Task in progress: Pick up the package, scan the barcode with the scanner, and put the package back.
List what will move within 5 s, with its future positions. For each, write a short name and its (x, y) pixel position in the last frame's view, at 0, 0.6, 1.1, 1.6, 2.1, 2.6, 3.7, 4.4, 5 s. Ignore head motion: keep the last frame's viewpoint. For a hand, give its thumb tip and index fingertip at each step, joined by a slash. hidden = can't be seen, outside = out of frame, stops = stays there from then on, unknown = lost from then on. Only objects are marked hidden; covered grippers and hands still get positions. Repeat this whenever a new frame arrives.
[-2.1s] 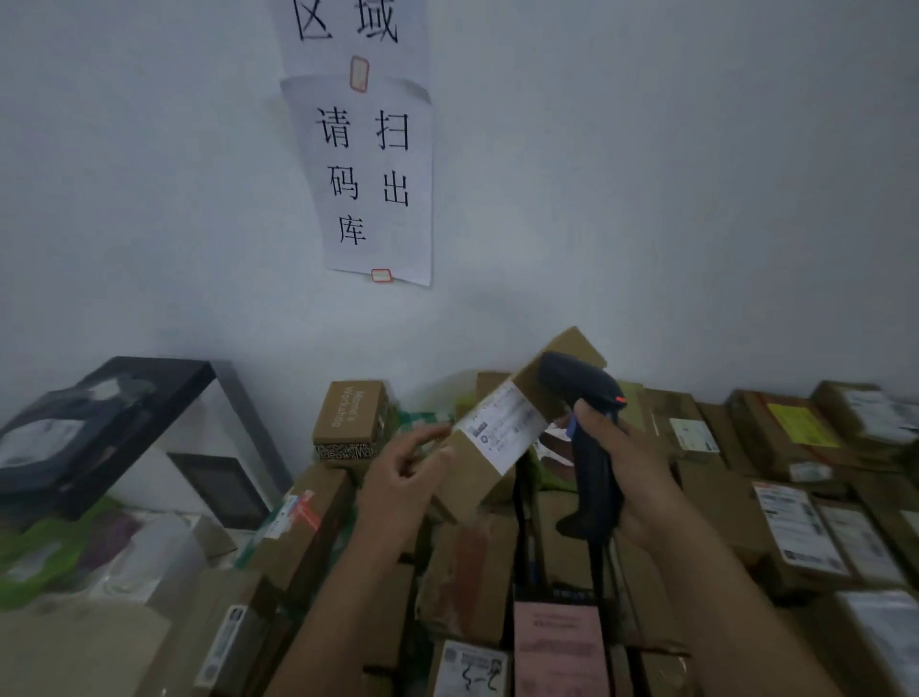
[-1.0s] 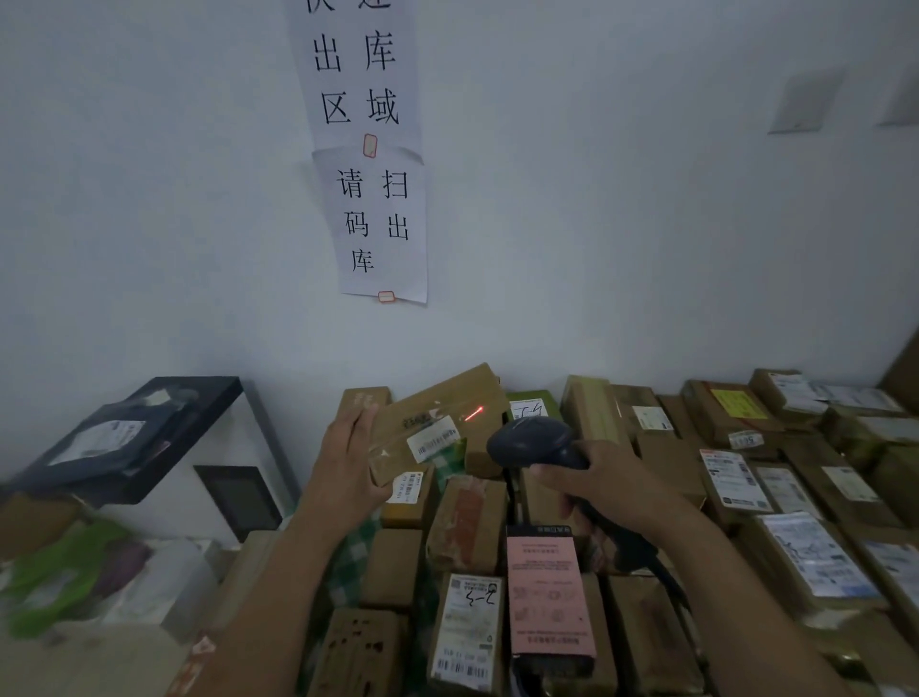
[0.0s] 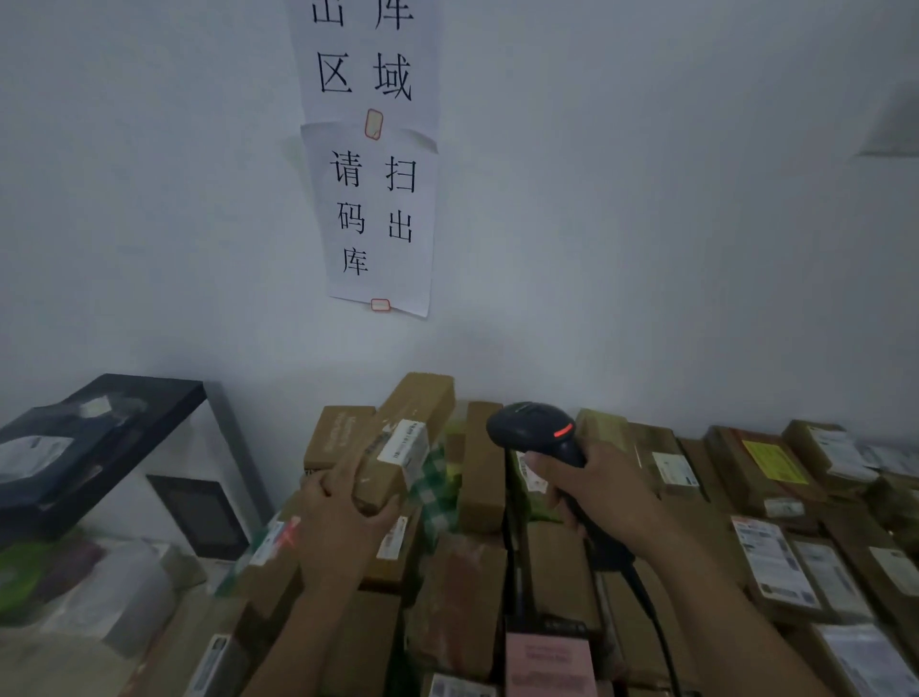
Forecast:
black handheld barcode scanner: (557, 453) (511, 425) (504, 439) (514, 439) (520, 446) (554, 444) (508, 462) (484, 502) (566, 578)
long cardboard box with white labels: (404, 437) (419, 424) (427, 442) (423, 442) (425, 462) (430, 461) hidden hidden hidden
long plain cardboard box: (484, 463) (484, 463) (484, 463) (484, 463) (484, 463) (481, 450) (426, 443) (419, 451) (419, 451)
small box with yellow tape: (392, 545) (392, 545) (392, 545) (392, 545) (392, 545) (392, 545) (392, 545) (386, 524) (466, 556)
left hand: (398, 495)/(352, 451) (428, 471)/(397, 443) (430, 492)/(381, 456) (433, 495)/(399, 458) (431, 490)/(418, 479) (504, 496)/(468, 448) (438, 486)/(414, 458) (407, 546)/(369, 525) (468, 588)/(444, 511)
right hand: (528, 456)/(546, 477) (493, 428)/(508, 451) (488, 443)/(503, 460) (497, 445)/(511, 461) (503, 449)/(518, 464) (534, 444)/(546, 463) (490, 467)/(507, 483) (464, 518)/(485, 533) (532, 547)/(521, 559)

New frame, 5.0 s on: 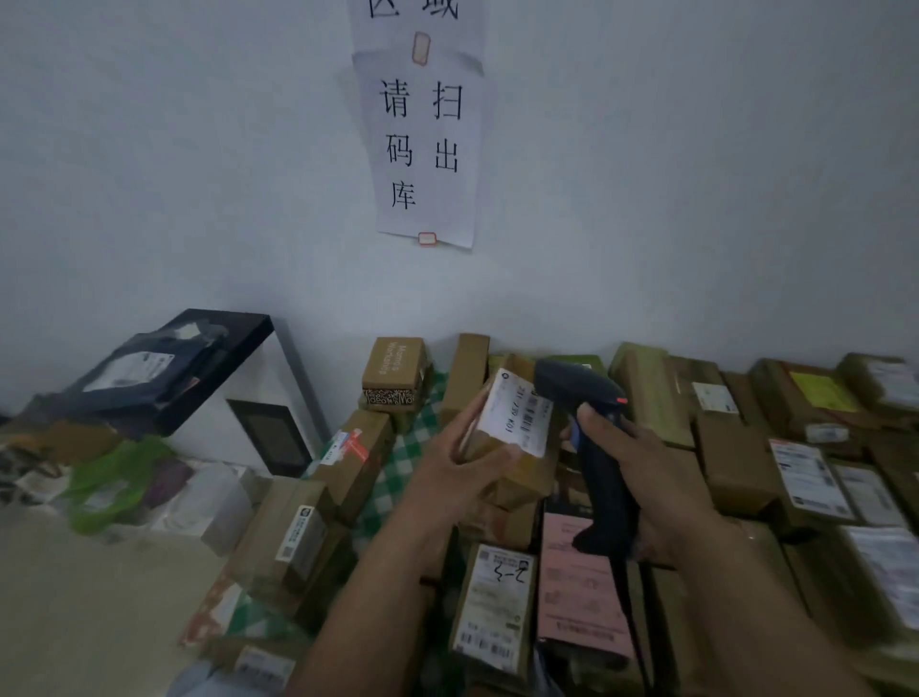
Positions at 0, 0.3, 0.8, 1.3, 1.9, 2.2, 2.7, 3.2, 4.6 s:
black handheld barcode scanner: (600, 438) (603, 476) (576, 523) (541, 507) (535, 384) (526, 392) (512, 414) (522, 421) (520, 530)
small box with yellow tape: (513, 427) (488, 465) (388, 500) (383, 484) (411, 433) (440, 427) (427, 443) (450, 458) (442, 464)
small cardboard box marked 4-3: (432, 541) (432, 541) (432, 541) (432, 541) (432, 541) (432, 541) (432, 541) (432, 541) (448, 526)
left hand: (514, 452)/(493, 395) (483, 486)/(455, 425) (380, 526)/(361, 452) (376, 520)/(356, 449) (419, 470)/(380, 425) (449, 468)/(420, 420) (454, 485)/(404, 438) (461, 493)/(430, 463) (408, 528)/(414, 508)
right hand: (571, 412)/(561, 426) (578, 475)/(586, 488) (550, 545)/(562, 543) (521, 527)/(536, 524) (510, 388)/(531, 412) (507, 400)/(520, 413) (495, 424)/(512, 440) (505, 430)/(522, 445) (496, 514)/(495, 513)

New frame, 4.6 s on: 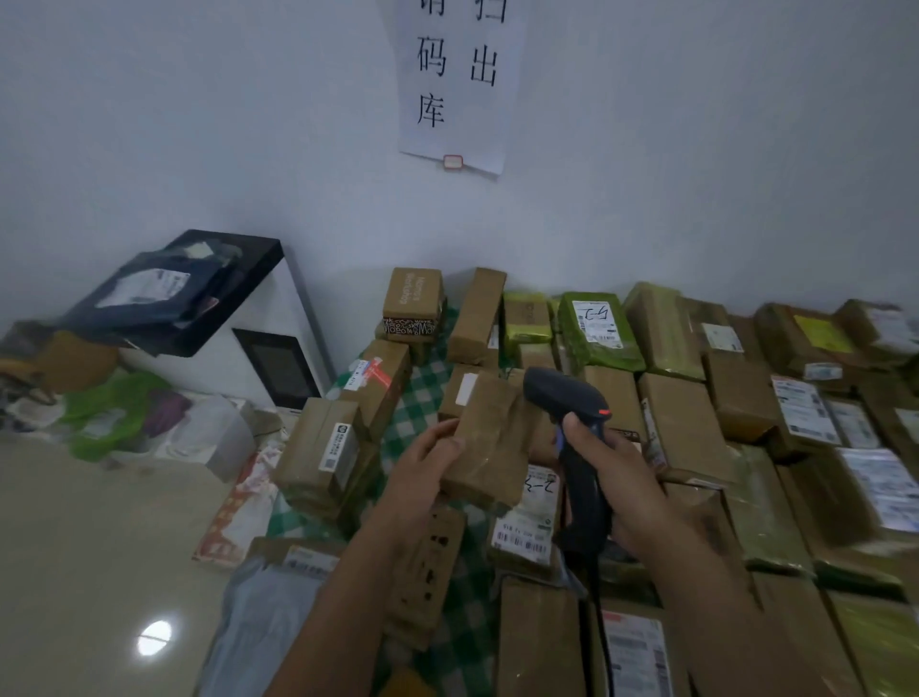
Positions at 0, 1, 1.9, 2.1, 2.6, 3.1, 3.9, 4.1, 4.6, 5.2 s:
black handheld barcode scanner: (579, 434) (624, 440) (586, 411) (581, 406) (565, 379) (543, 391) (582, 405) (566, 414) (525, 451) (547, 472)
small cardboard box marked 4-3: (491, 438) (530, 450) (436, 389) (436, 387) (486, 391) (468, 397) (462, 421) (466, 435) (472, 481) (472, 481)
cardboard box with black printed symbols: (425, 568) (425, 568) (425, 568) (425, 568) (425, 568) (425, 568) (425, 568) (425, 568) (425, 549) (432, 483)
left hand: (463, 435)/(465, 419) (496, 454)/(461, 398) (452, 428)/(388, 405) (453, 428)/(389, 400) (485, 428)/(435, 397) (454, 413)/(439, 388) (472, 481)/(436, 426) (456, 465)/(447, 440) (460, 558)/(407, 494) (398, 511)/(408, 493)
right hand: (561, 418)/(549, 421) (603, 421)/(586, 424) (559, 397)/(570, 441) (555, 398)/(565, 440) (547, 372)/(532, 377) (532, 377)/(518, 378) (558, 407)/(567, 437) (543, 417)/(554, 443) (503, 458)/(513, 479) (529, 472)/(517, 474)

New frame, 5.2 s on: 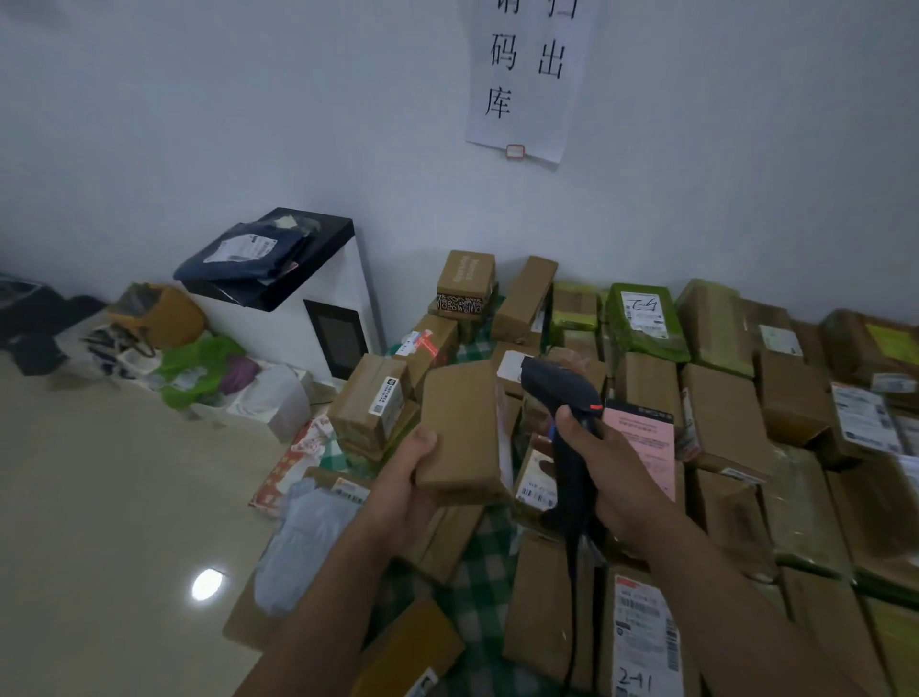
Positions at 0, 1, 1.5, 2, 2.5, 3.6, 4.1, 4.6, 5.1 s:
black handheld barcode scanner: (572, 417) (567, 397) (560, 402) (649, 407) (614, 430) (575, 400) (584, 390) (569, 418) (559, 424)
cardboard box with black printed symbols: (467, 430) (412, 397) (422, 402) (557, 438) (574, 459) stops
flat cardboard box with 010 label: (445, 537) (445, 537) (445, 537) (445, 537) (445, 537) (480, 391) (513, 393) (414, 364) (411, 362)
left hand: (435, 434)/(445, 429) (422, 423)/(374, 395) (429, 433)/(383, 400) (532, 445)/(501, 416) (529, 438)/(534, 446) (467, 405)/(444, 368) (504, 415)/(477, 386) (408, 392)/(379, 371) (405, 389)/(373, 370)
right hand: (553, 411)/(544, 420) (547, 397)/(552, 423) (542, 400)/(549, 423) (625, 398)/(627, 440) (591, 432)/(594, 457) (558, 378)/(545, 394) (565, 373)/(553, 383) (548, 422)/(558, 452) (541, 427)/(558, 466)

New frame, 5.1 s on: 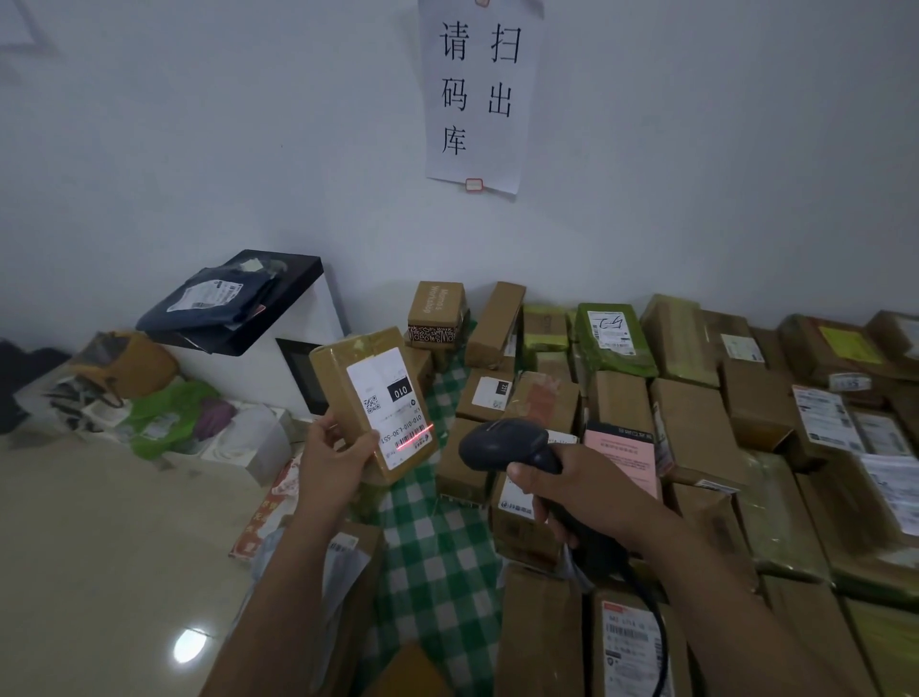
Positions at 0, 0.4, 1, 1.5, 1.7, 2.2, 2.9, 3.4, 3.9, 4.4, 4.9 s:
black handheld barcode scanner: (527, 457) (529, 437) (554, 415) (552, 438) (553, 450) (598, 447) (615, 451) (568, 462) (532, 511) (510, 603) outside
cardboard box with black printed symbols: (526, 504) (526, 504) (526, 504) (526, 504) (526, 504) (526, 504) (493, 472) (463, 508) (452, 520) stops
flat cardboard box with 010 label: (376, 405) (392, 403) (482, 404) (416, 505) (437, 524) (455, 539) (429, 584) stops
long orange-brown taped box: (408, 674) (408, 674) (408, 674) (408, 674) (408, 674) (408, 674) (408, 674) (408, 674) outside outside outside
left hand: (375, 431)/(342, 412) (388, 427)/(360, 408) (471, 431)/(456, 398) (436, 556)/(396, 504) (452, 571)/(422, 522) (451, 540)/(427, 505) (515, 506)/(461, 454) (484, 553)/(437, 493) (418, 684)/(424, 649) outside/(395, 649) (320, 678)/(347, 656)
right hand: (508, 462)/(530, 500) (507, 446)/(510, 450) (553, 402)/(531, 408) (533, 431)/(529, 452) (534, 444)/(532, 462) (578, 444)/(574, 473) (595, 434)/(587, 472) (545, 458)/(544, 477) (508, 514)/(517, 549) (482, 609)/(493, 632) (398, 690)/(399, 688)

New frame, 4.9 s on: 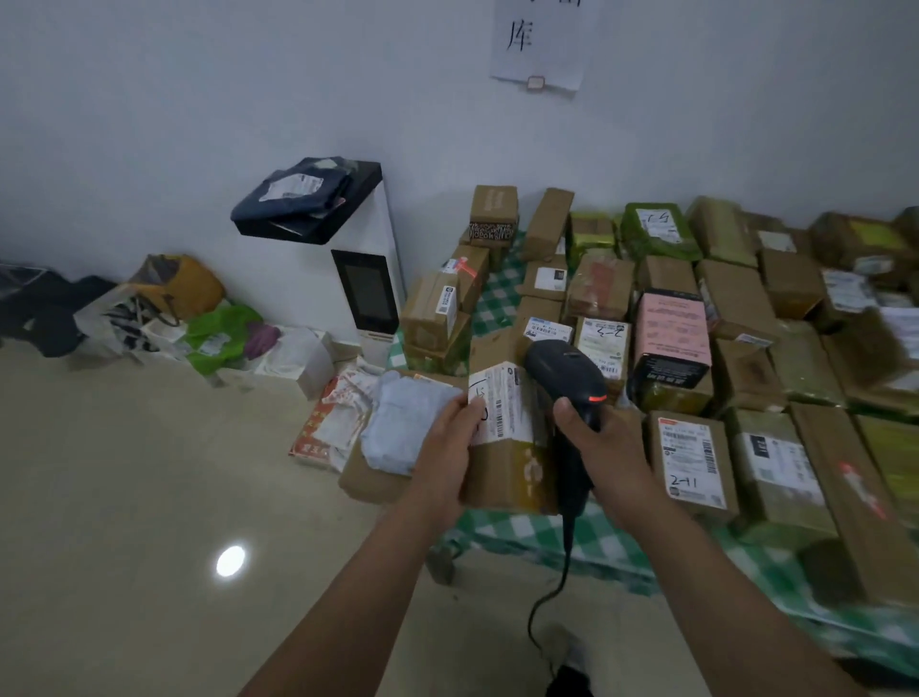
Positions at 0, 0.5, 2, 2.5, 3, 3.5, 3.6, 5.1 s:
black handheld barcode scanner: (573, 402) (602, 397) (565, 406) (593, 410) (666, 457) (641, 448) (621, 436) (501, 303)
long orange-brown taped box: (508, 421) (528, 412) (434, 354) (463, 400) (531, 483) (545, 495) stops
light grey plastic mailer: (402, 423) (402, 423) (402, 423) (402, 423) (402, 423) (402, 423) (402, 423) (447, 321)
left hand: (491, 397)/(500, 395) (508, 431)/(492, 403) (408, 385)/(388, 348) (448, 425)/(423, 395) (505, 491)/(501, 489) (525, 511)/(524, 499) (516, 503)/(514, 489) (456, 328)/(445, 331)
right hand: (552, 397)/(550, 399) (580, 386)/(585, 397) (538, 410)/(555, 433) (565, 416)/(586, 454) (638, 459)/(657, 501) (617, 454)/(638, 485) (597, 439)/(619, 477) (479, 309)/(481, 308)

